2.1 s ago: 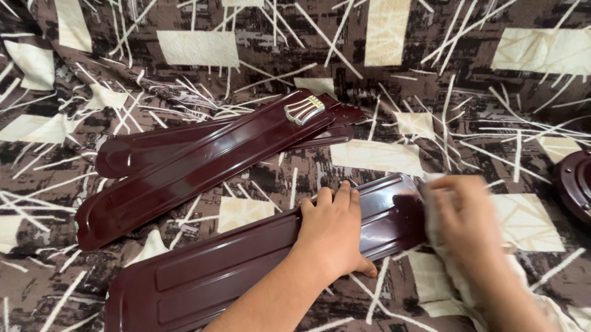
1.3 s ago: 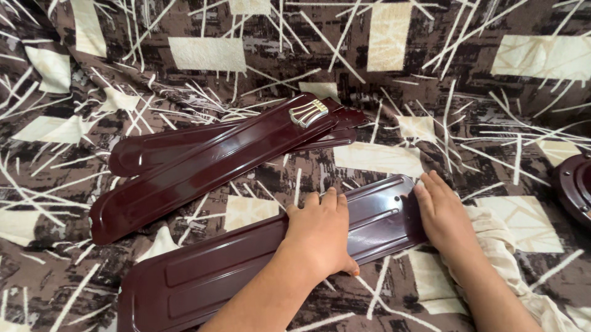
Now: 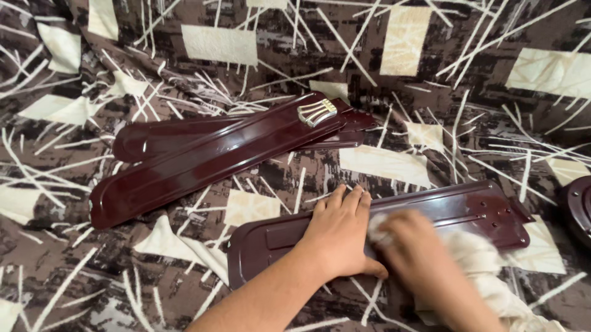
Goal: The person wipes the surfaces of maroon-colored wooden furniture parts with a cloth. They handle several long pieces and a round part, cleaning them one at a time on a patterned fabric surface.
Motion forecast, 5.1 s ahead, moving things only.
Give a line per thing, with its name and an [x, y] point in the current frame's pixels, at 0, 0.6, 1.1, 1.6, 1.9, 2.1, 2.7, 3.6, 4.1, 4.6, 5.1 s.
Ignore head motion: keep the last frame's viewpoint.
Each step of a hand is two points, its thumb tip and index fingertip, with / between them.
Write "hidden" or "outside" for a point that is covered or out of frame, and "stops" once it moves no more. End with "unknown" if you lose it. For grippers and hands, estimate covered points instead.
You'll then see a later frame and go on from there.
plain maroon fan blade: [379, 232] [380, 232] [380, 233] [384, 233] [385, 231] [387, 228] [388, 230] [378, 225] [412, 231] [422, 237] [423, 232]
off-white wiping cloth: [476, 267] [473, 261] [472, 266] [516, 275] [449, 290] [505, 300] [501, 313] [450, 254] [490, 262] [477, 274] [456, 288]
left hand: [384, 279]/[361, 193] [384, 277]/[360, 197] [385, 280]/[361, 197] [383, 280]/[364, 194] [385, 279]/[366, 193] [384, 279]/[368, 190] [382, 277]/[370, 190] [339, 208]/[329, 199] [377, 204]/[374, 203] [376, 206]/[372, 211] [386, 202]/[371, 205]
right hand: [392, 241]/[394, 226] [396, 221]/[388, 214] [385, 232]/[382, 216] [438, 237]/[436, 232] [431, 254]/[422, 246] [505, 242]/[500, 236] [460, 257]/[462, 242] [438, 226]/[441, 213] [408, 218]/[409, 207] [475, 205]/[478, 196] [433, 260]/[418, 234]

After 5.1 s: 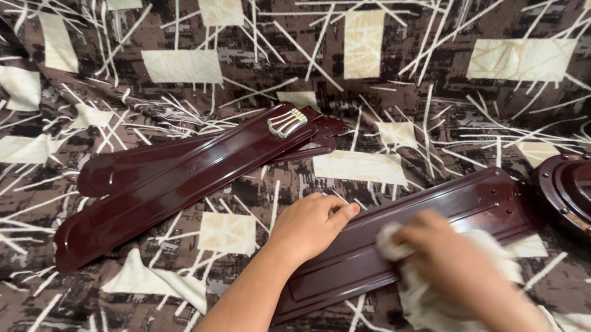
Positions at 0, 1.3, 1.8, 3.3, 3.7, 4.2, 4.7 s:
plain maroon fan blade: [397, 236] [401, 239] [400, 237] [389, 243] [392, 245] [389, 233] [410, 221]
off-white wiping cloth: [439, 290] [434, 297] [459, 283] [476, 281] [455, 303] [470, 281] [448, 287]
left hand: [355, 209]/[344, 213] [350, 213]/[333, 229] [352, 196]/[344, 219] [336, 190]/[330, 195] [315, 202]/[294, 204] [322, 249]/[308, 219] [332, 207]/[327, 206]
right hand: [413, 263]/[396, 237] [404, 255]/[396, 247] [350, 276]/[345, 244] [398, 214]/[420, 185] [354, 277]/[341, 241] [465, 202]/[471, 179] [349, 270]/[334, 254]

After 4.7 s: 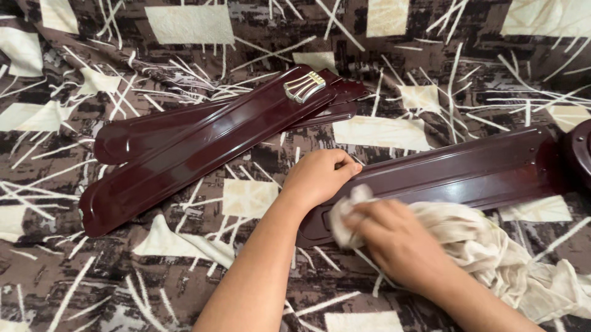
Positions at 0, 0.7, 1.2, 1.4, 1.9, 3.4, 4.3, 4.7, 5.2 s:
plain maroon fan blade: [439, 183] [428, 184] [418, 184] [419, 186] [426, 187] [369, 202] [314, 213] [287, 216] [272, 221]
off-white wiping cloth: [476, 244] [494, 238] [423, 248] [425, 245] [474, 230] [533, 256] [483, 256] [466, 246] [470, 227]
left hand: [358, 170]/[351, 169] [358, 156]/[349, 164] [327, 128]/[349, 149] [311, 117]/[345, 142] [329, 128]/[344, 143] [384, 228]/[380, 157] [392, 241]/[383, 161] [351, 235]/[334, 157] [366, 229]/[360, 156]
right hand: [374, 231]/[359, 216] [418, 252]/[385, 219] [306, 243]/[279, 221] [314, 223]/[288, 205] [402, 175]/[394, 155] [568, 210]/[574, 188] [438, 205]/[446, 189] [421, 203]/[419, 191] [382, 221]/[369, 208]

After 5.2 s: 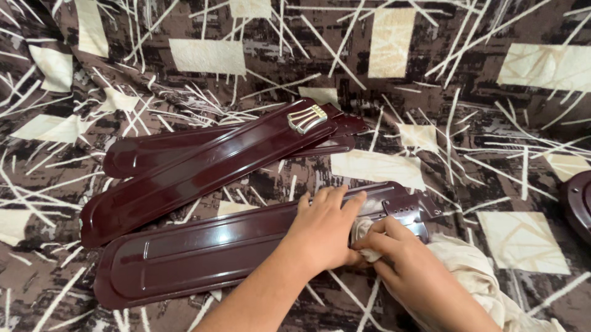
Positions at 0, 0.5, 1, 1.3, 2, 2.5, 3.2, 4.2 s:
plain maroon fan blade: [268, 244] [260, 260] [261, 257] [263, 256] [257, 257] [254, 260] [257, 255] [294, 258]
off-white wiping cloth: [466, 272] [465, 270] [471, 264] [499, 268] [457, 296] [495, 272] [463, 260] [499, 265]
left hand: [361, 263]/[361, 189] [361, 274]/[349, 205] [363, 279]/[354, 195] [362, 278]/[355, 196] [366, 276]/[357, 198] [363, 260]/[336, 204] [342, 227]/[327, 203] [373, 276]/[360, 222]
right hand: [378, 256]/[365, 242] [388, 239]/[371, 218] [402, 234]/[383, 212] [442, 230]/[435, 206] [440, 254]/[429, 238] [423, 229]/[402, 196] [392, 234]/[369, 210] [420, 203]/[428, 196]

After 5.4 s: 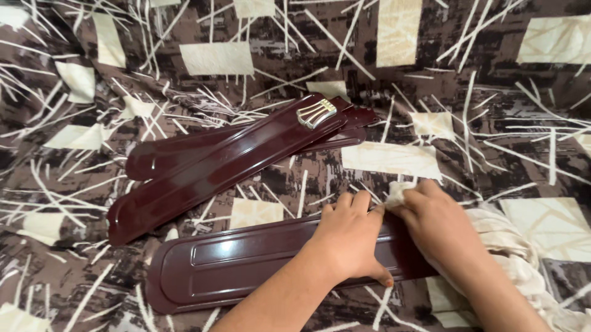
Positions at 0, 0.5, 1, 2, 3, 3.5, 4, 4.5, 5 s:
plain maroon fan blade: [314, 258] [320, 243] [310, 233] [298, 233] [301, 237] [309, 239] [353, 224] [385, 223] [380, 225]
off-white wiping cloth: [503, 249] [492, 257] [457, 278] [460, 286] [457, 289] [480, 281] [519, 263] [489, 278] [500, 286]
left hand: [387, 287]/[376, 211] [380, 275]/[364, 194] [379, 266]/[360, 188] [368, 273]/[364, 193] [370, 271]/[365, 195] [378, 269]/[372, 195] [418, 263]/[405, 185] [386, 249]/[378, 186] [363, 208]/[357, 185]
right hand: [402, 209]/[407, 205] [405, 227]/[395, 217] [423, 237]/[415, 220] [454, 247]/[452, 245] [421, 249]/[420, 237] [447, 222]/[440, 212] [516, 203]/[545, 191] [481, 233]/[477, 227] [467, 236]/[472, 229]

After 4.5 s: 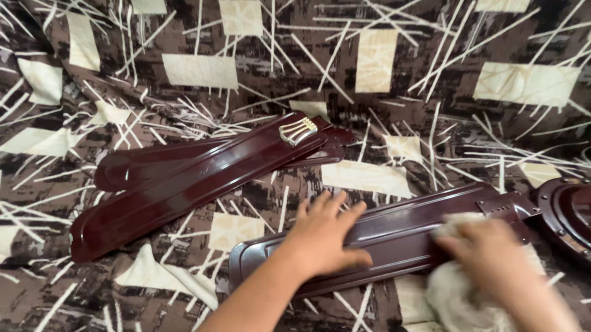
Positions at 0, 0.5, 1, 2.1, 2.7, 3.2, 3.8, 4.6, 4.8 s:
plain maroon fan blade: [383, 242] [376, 243] [376, 244] [372, 222] [426, 150] stops
maroon fan blade with gold ornament: [201, 183] [201, 183] [201, 183] [201, 183] [201, 183] [201, 183] [186, 173] [265, 253] [276, 257]
off-white wiping cloth: [460, 290] [471, 298] [478, 282] [436, 294] [520, 256] [402, 242] [391, 229] [494, 292] [501, 271]
left hand: [371, 264]/[363, 202] [350, 223]/[343, 201] [351, 193]/[336, 192] [368, 219]/[353, 190] [367, 223]/[362, 192] [320, 168]/[320, 156] [315, 167]/[320, 159] [381, 290]/[375, 216] [368, 288]/[360, 215]
right hand: [453, 248]/[449, 243] [442, 251]/[446, 244] [385, 211]/[388, 192] [434, 239]/[422, 253] [549, 171]/[527, 177] [312, 159]/[303, 163] [301, 162]/[298, 162] [515, 229]/[524, 221] [497, 202]/[514, 183]

